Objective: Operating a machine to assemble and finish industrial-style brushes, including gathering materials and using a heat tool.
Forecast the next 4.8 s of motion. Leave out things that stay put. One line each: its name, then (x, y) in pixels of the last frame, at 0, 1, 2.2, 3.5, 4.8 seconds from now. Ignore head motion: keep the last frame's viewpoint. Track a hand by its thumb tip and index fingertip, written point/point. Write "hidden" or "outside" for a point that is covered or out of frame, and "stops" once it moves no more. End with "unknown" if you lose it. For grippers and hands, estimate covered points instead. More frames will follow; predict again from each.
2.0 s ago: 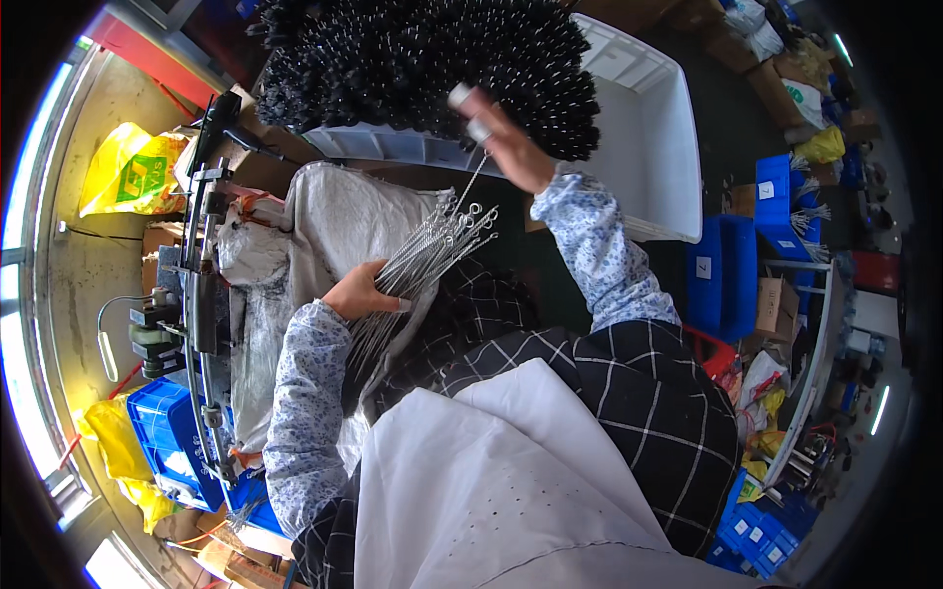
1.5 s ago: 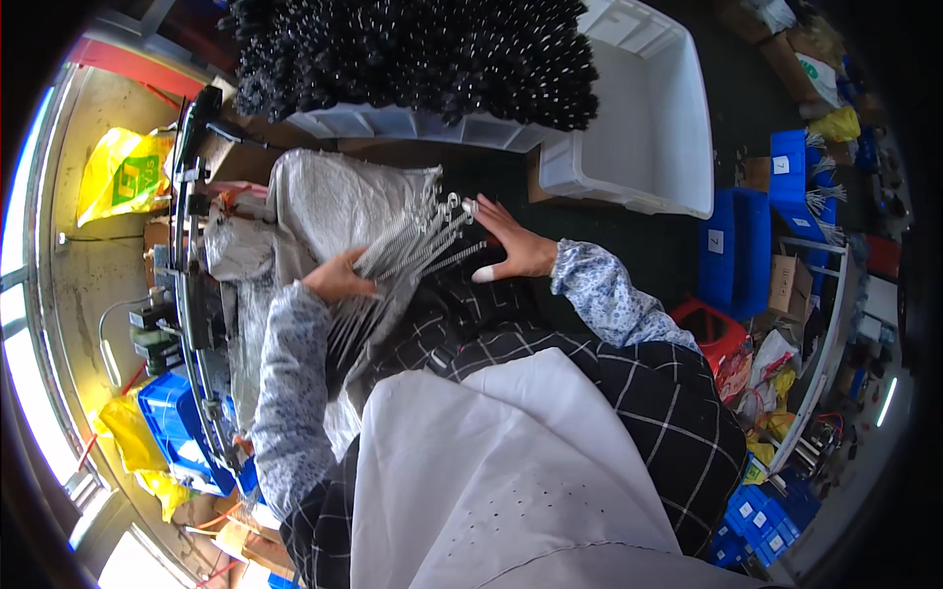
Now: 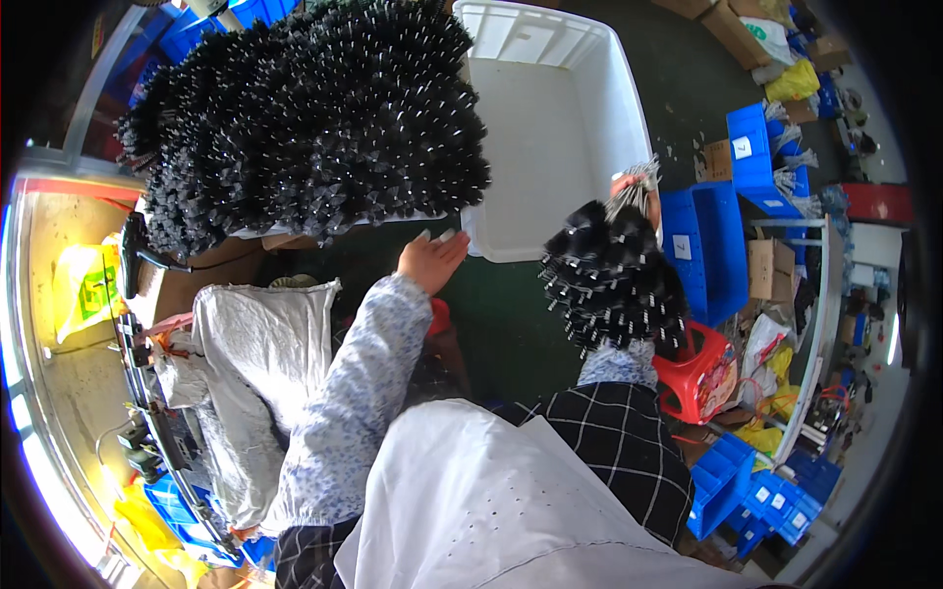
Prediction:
bundle of black wire-handled brushes: (616, 265) (511, 293) (496, 153) hidden hidden
left hand: (425, 233)/(449, 229) (390, 171)/(412, 142) (379, 182)/(402, 157) (298, 334)/(305, 330) (347, 534)/(350, 535)
right hand: (644, 176)/(638, 180) (460, 186)/(455, 197) (446, 156)/(413, 160) (515, 29)/(521, 34) (479, 250)/(487, 240)

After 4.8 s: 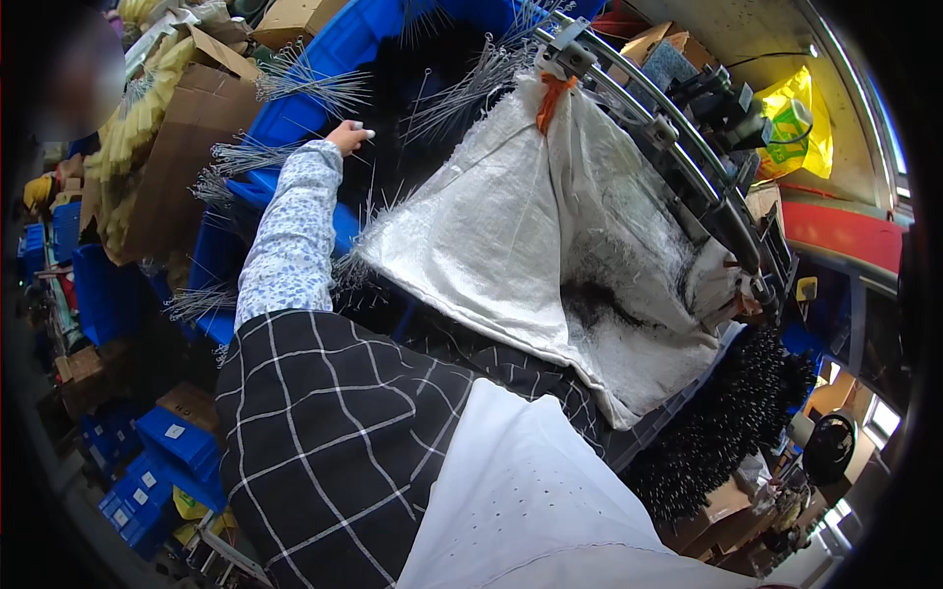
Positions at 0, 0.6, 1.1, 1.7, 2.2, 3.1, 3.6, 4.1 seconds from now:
bundle of black wire-handled brushes: (442, 112) (491, 89) (481, 88) (503, 87) (511, 95) (497, 107) (480, 94) (431, 104)
left hand: (374, 135)/(361, 125) (490, 115)/(484, 83) (478, 105)/(483, 87) (495, 117)/(511, 81) (510, 121)/(520, 103) (506, 120)/(514, 106) (482, 110)/(486, 98) (443, 123)/(451, 97)
right hand: (570, 490)/(568, 489) (626, 448)/(626, 453) (650, 425)/(653, 423) (586, 262)/(580, 236) (516, 35)/(510, 38) (514, 82)/(524, 76) (497, 69)/(512, 60) (447, 67)/(473, 60)

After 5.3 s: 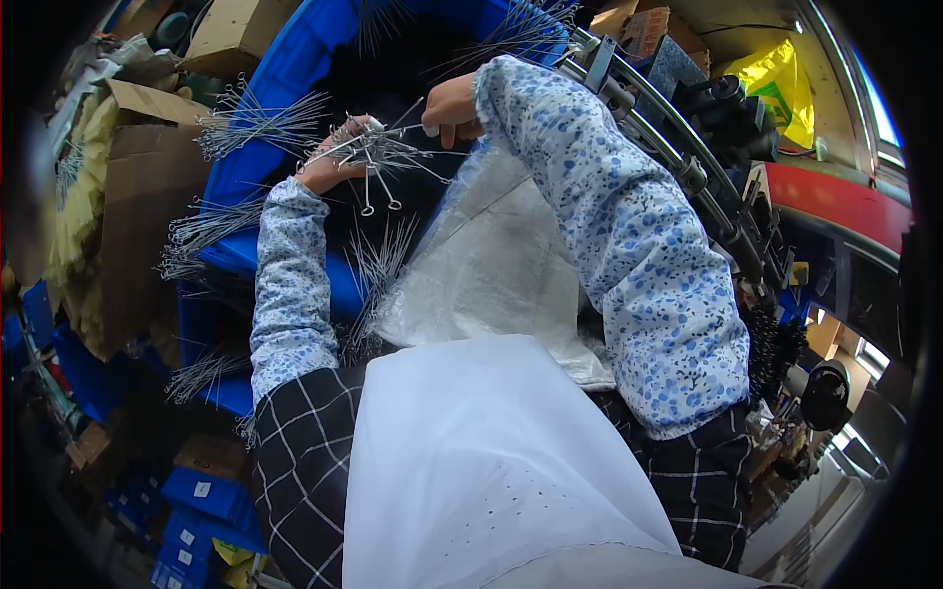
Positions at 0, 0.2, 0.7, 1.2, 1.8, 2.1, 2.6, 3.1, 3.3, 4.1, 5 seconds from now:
bundle of black wire-handled brushes: (368, 150) (380, 164) (378, 209) (400, 221) (425, 250) (391, 281) (365, 314) (457, 325) (482, 325) (494, 315) (396, 313)
black hair dryer: hidden hidden hidden hidden hidden hidden hidden (775, 244) (775, 244) (775, 244) (797, 373)
single black wire-handled brush: hidden hidden hidden (312, 196) (315, 213) (249, 295) hidden hidden hidden hidden hidden
left hand: (377, 155)/(378, 125) (382, 183)/(391, 144) (300, 207)/(356, 165) (382, 262)/(351, 233) (305, 229)/(302, 219) (259, 342)/(265, 341) (373, 285)/(409, 237) (502, 365)/(523, 311) (524, 389)/(541, 333) (505, 335)/(512, 319) (469, 300)/(465, 289)
right hand: (425, 117)/(439, 120) (401, 110)/(428, 129) (370, 173)/(358, 201) (392, 204)/(385, 221) (432, 259)/(430, 282) (510, 351)/(450, 338) (496, 359)/(452, 306) (522, 389)/(493, 361) (522, 372)/(544, 304) (737, 253)/(749, 268) (769, 338)/(763, 358)

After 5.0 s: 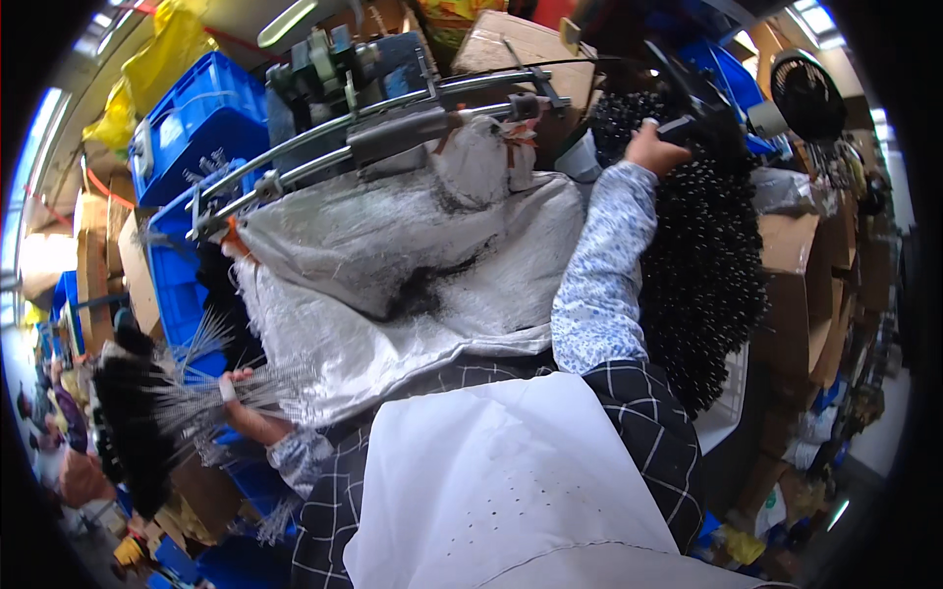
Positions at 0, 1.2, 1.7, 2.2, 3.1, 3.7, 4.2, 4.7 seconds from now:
bundle of black wire-handled brushes: (184, 405) (240, 361) (219, 367) (240, 350) (278, 366) (188, 366) (242, 377) (230, 382)
black hair dryer: (704, 110) (583, 236) (578, 169) (544, 212) (521, 214) (537, 178) (501, 165) (482, 194)
left hand: (224, 381)/(230, 376) (314, 394)/(310, 385) (303, 411)/(277, 391) (282, 411)/(255, 400) (239, 429)/(227, 440) (254, 404)/(242, 395) (289, 450)/(284, 410) (270, 443)/(263, 398)
right hand: (648, 120)/(677, 142) (597, 238)/(618, 207) (600, 220)/(600, 198) (567, 226)/(589, 183) (568, 228)/(565, 218) (575, 211)/(571, 194) (549, 208)/(550, 184) (538, 220)/(539, 209)

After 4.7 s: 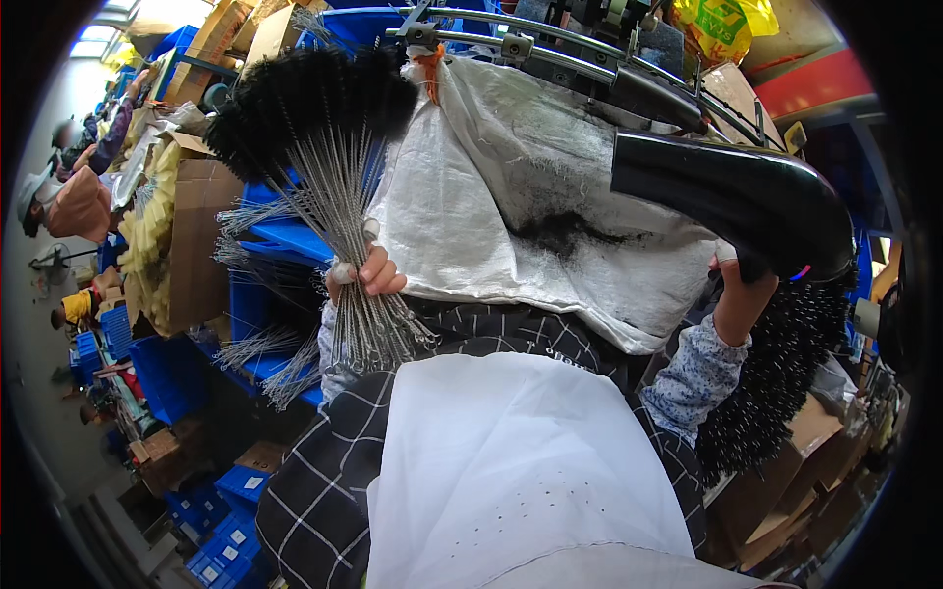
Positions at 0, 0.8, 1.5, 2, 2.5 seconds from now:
bundle of black wire-handled brushes: (333, 184) (421, 192) (420, 214) stops
black hair dryer: (744, 199) (734, 224) (751, 241) (753, 212) (765, 246)
left hand: (346, 267)/(373, 218) (500, 243)/(495, 208) (453, 319)/(469, 277) (358, 209)/(349, 216) (349, 206)/(351, 195)
right hand: (729, 249)/(730, 242) (706, 263)/(739, 243) (724, 276)/(753, 254) (734, 253)/(744, 259) (742, 285)/(766, 282)

